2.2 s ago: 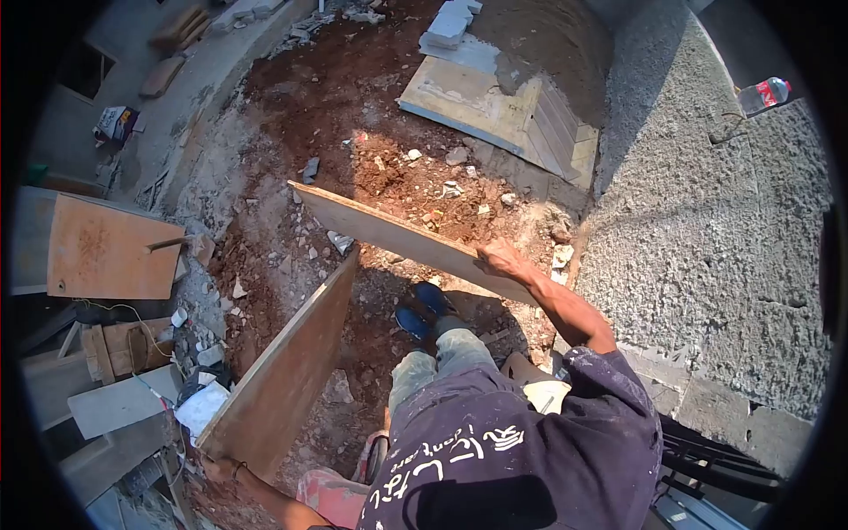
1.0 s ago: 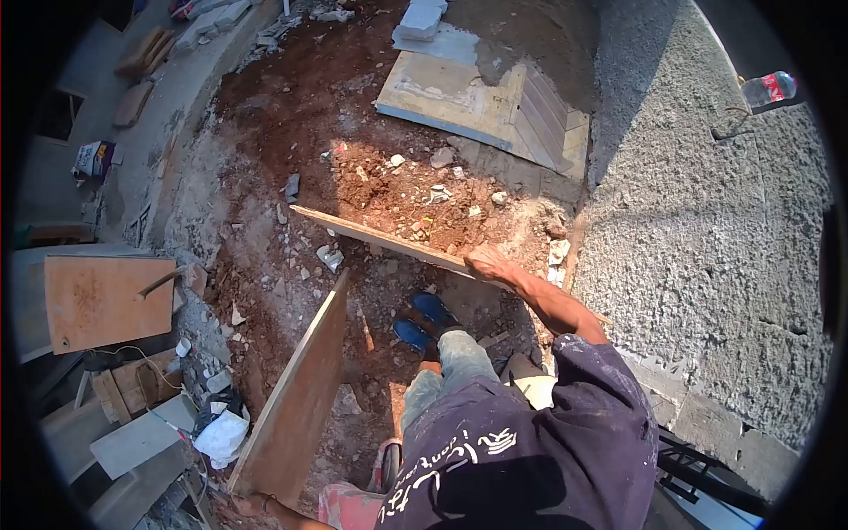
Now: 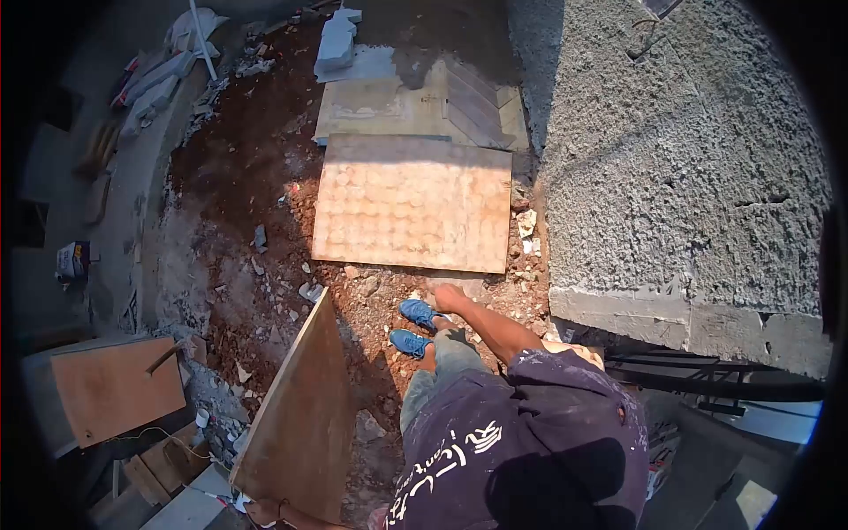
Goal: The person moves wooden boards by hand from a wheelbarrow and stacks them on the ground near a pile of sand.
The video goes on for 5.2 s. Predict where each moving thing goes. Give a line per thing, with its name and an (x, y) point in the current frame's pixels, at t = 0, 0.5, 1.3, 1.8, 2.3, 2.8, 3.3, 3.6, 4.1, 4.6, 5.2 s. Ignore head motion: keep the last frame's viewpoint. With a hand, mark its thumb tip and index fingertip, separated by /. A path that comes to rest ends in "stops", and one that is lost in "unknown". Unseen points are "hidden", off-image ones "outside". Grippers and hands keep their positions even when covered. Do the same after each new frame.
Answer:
light plywood board with circle pattern: (413, 204) (413, 204) (413, 204) (431, 217) (434, 209) (445, 211) (441, 201) stops
plain brown and tan plywood board: (303, 419) (298, 432) (328, 400) (332, 366) (345, 353) hidden hidden hidden hidden hidden hidden
left hand: (247, 502)/(244, 501) (241, 511)/(243, 510) (317, 390)/(316, 395) (432, 350)/(430, 352) (431, 339)/(430, 341) unknown
right hand: (436, 306)/(437, 297) (470, 344)/(473, 333) (506, 269)/(512, 276) (501, 220)/(503, 224) (516, 215)/(515, 219) (534, 216)/(533, 219) (509, 263)/(510, 261) (528, 287)/(527, 282) (447, 253)/(444, 243) (392, 192)/(400, 188) (375, 223)/(382, 218)

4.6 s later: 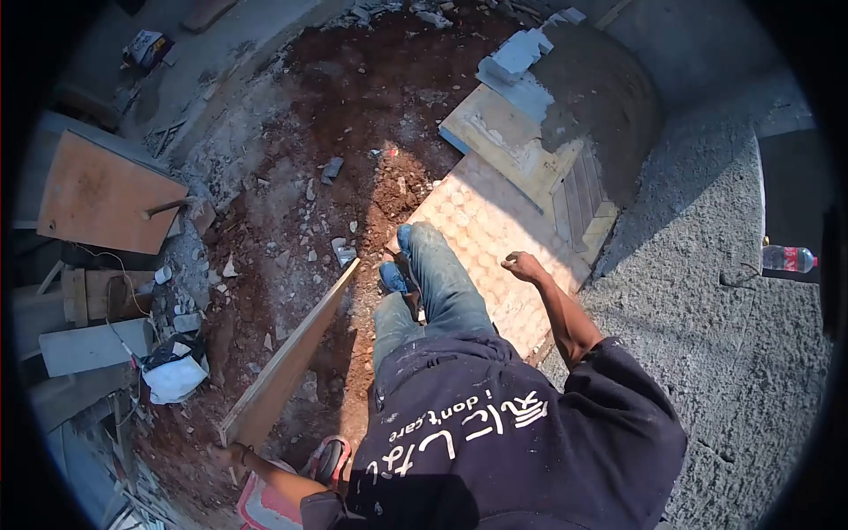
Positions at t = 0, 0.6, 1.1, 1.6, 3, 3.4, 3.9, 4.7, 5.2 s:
plain brown and tan plywood board: hidden hidden hidden (290, 320) (324, 303) (325, 333) (336, 323) (333, 289) (397, 114)
right hand: (501, 262)/(506, 259) (470, 274)/(475, 271) (471, 260)/(476, 257) (479, 273)/(483, 269) (442, 458)/(438, 455) (439, 452)/(441, 454) (473, 394)/(475, 394) (499, 280)/(499, 289) (510, 228)/(513, 233)

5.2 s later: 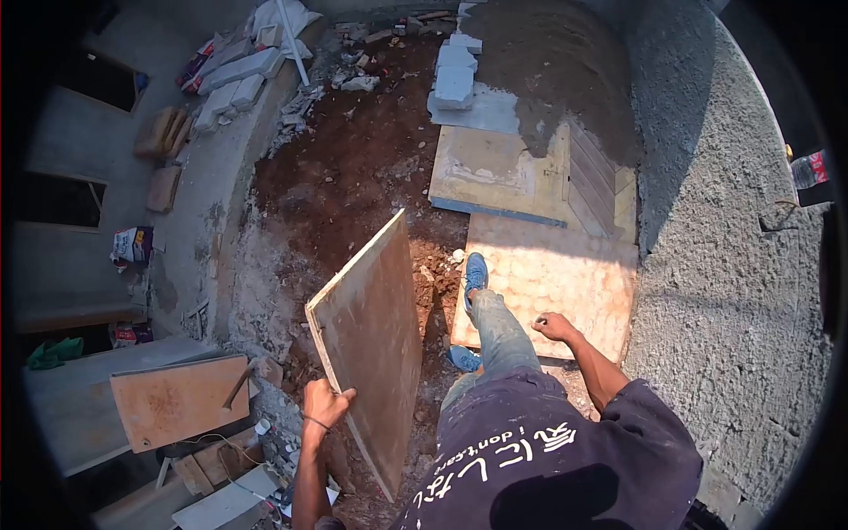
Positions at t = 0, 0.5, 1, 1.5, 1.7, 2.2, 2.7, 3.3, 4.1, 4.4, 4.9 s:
plain brown and tan plywood board: (374, 342) (390, 104) (434, 98) (375, 107) (360, 124) (355, 131) (356, 120) (353, 98) (324, 93) (338, 102) (345, 114)
left hand: (352, 390)/(342, 391) (357, 120)/(345, 132) (400, 78)/(395, 89) (345, 113)/(346, 130) (320, 131)/(323, 145) (301, 155)/(305, 163) (299, 129)/(301, 135) (296, 104)/(297, 110) (256, 142)/(259, 158) (251, 137)/(256, 144) (259, 99)/(264, 114)
right hand: (533, 326)/(539, 323) (521, 263)/(523, 272) (509, 207)/(504, 228) (469, 178)/(455, 204) (434, 143)/(434, 167) (403, 121)/(420, 132) (399, 118)/(414, 129) (376, 104)/(386, 121) (344, 86)/(361, 106) (346, 93)/(362, 114) (340, 93)/(357, 116)

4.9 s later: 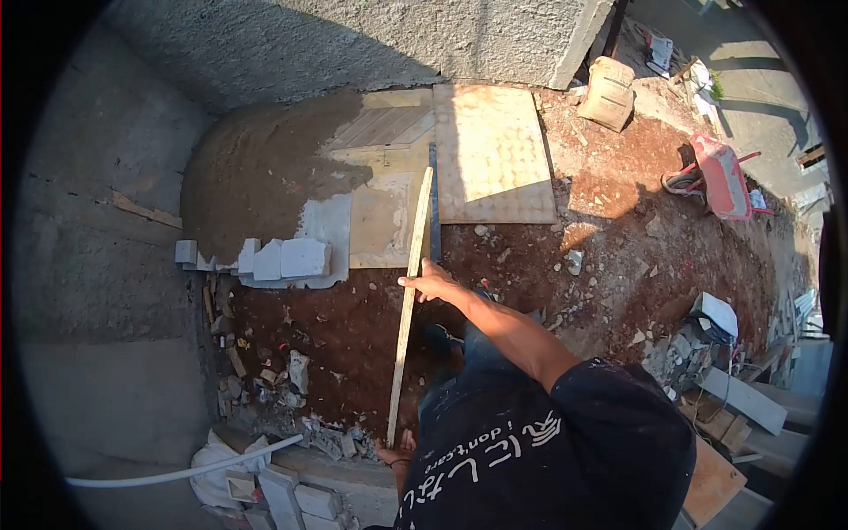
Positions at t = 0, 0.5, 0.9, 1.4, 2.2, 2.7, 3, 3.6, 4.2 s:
plain brown and tan plywood board: (409, 294) (406, 295) (409, 298) (400, 303) (386, 326) (379, 321) (363, 299) (312, 294) (211, 406)
left hand: (372, 440)/(390, 432) (390, 401)/(406, 398) (380, 402)/(394, 399) (377, 444)/(384, 435) (376, 440)/(387, 433) (363, 434)/(369, 429) (310, 397)/(319, 394) (250, 357)/(259, 359) (197, 459)/(202, 458)
right hand: (401, 282)/(421, 267) (400, 281)/(421, 265) (402, 280)/(422, 268) (394, 283)/(413, 266) (390, 286)/(409, 269) (422, 191)/(447, 192) (449, 169)/(454, 169) (434, 197)/(444, 203) (252, 307)/(260, 312)

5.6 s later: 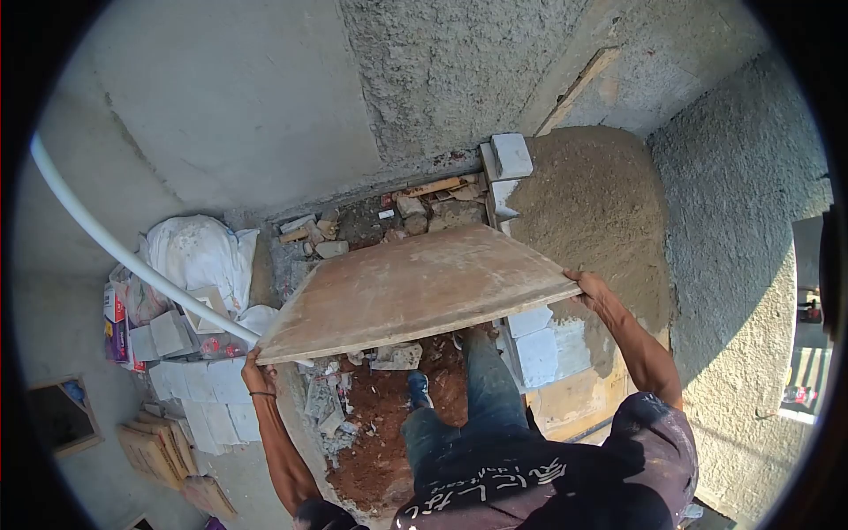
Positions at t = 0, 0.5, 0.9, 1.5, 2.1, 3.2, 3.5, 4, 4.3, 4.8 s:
plain brown and tan plywood board: (417, 291) (425, 261) (430, 263) (417, 266) (401, 247) (415, 213) (424, 260) (419, 304) (409, 282) (400, 268)
left hand: (253, 351)/(260, 349) (332, 330)/(336, 329) (327, 327)/(330, 324) (323, 320)/(327, 318) (250, 279)/(257, 286) (269, 231)/(271, 226) (243, 304)/(245, 290) (251, 354)/(252, 339) (240, 327)/(244, 318) (302, 338)/(308, 338)
right hand: (568, 270)/(561, 280) (535, 260)/(532, 264) (536, 260)/(533, 263) (527, 258)/(528, 263) (540, 172)/(550, 188) (553, 166)/(547, 162) (581, 208)/(568, 201) (558, 246)/(547, 243) (546, 227)/(538, 224) (498, 281)/(506, 267)

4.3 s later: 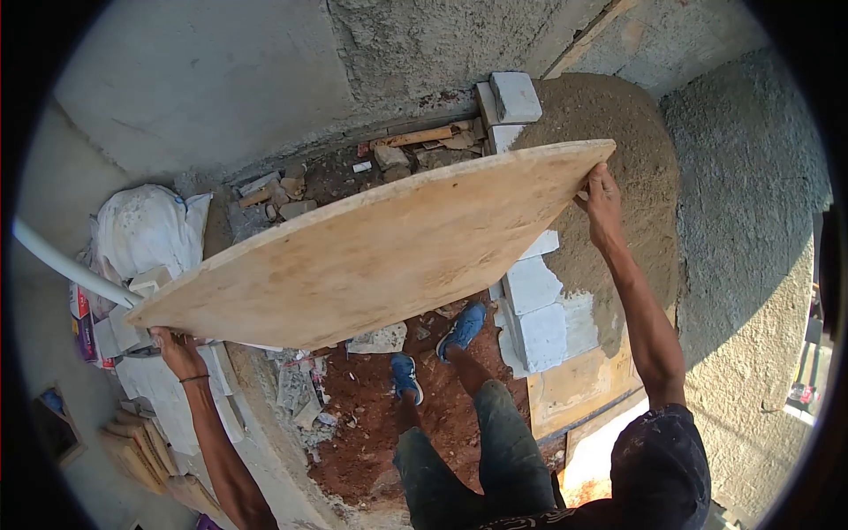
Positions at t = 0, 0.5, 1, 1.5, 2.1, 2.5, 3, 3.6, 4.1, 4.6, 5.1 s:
plain brown and tan plywood board: (387, 248) (375, 230) (375, 230) (397, 264) (384, 253) (390, 260) (408, 246) (401, 256) (397, 234) stops
left hand: (153, 328)/(164, 312) (242, 333)/(254, 330) (313, 358)/(311, 358) (310, 325)/(318, 325) (291, 327)/(293, 327) (288, 348)/(292, 342) (306, 321)/(304, 325) (321, 312)/(327, 314) (365, 368)/(354, 363) (322, 456)/(322, 450) (294, 446)/(299, 438)
right hand: (599, 167)/(579, 164) (512, 246)/(522, 227) (486, 291)/(497, 286) (476, 260)/(478, 265) (477, 270)/(481, 279) (507, 277)/(504, 291) (500, 315)/(506, 308) (472, 318)/(481, 312) (463, 405)/(472, 385) (497, 444)/(501, 433) (506, 492)/(508, 485)

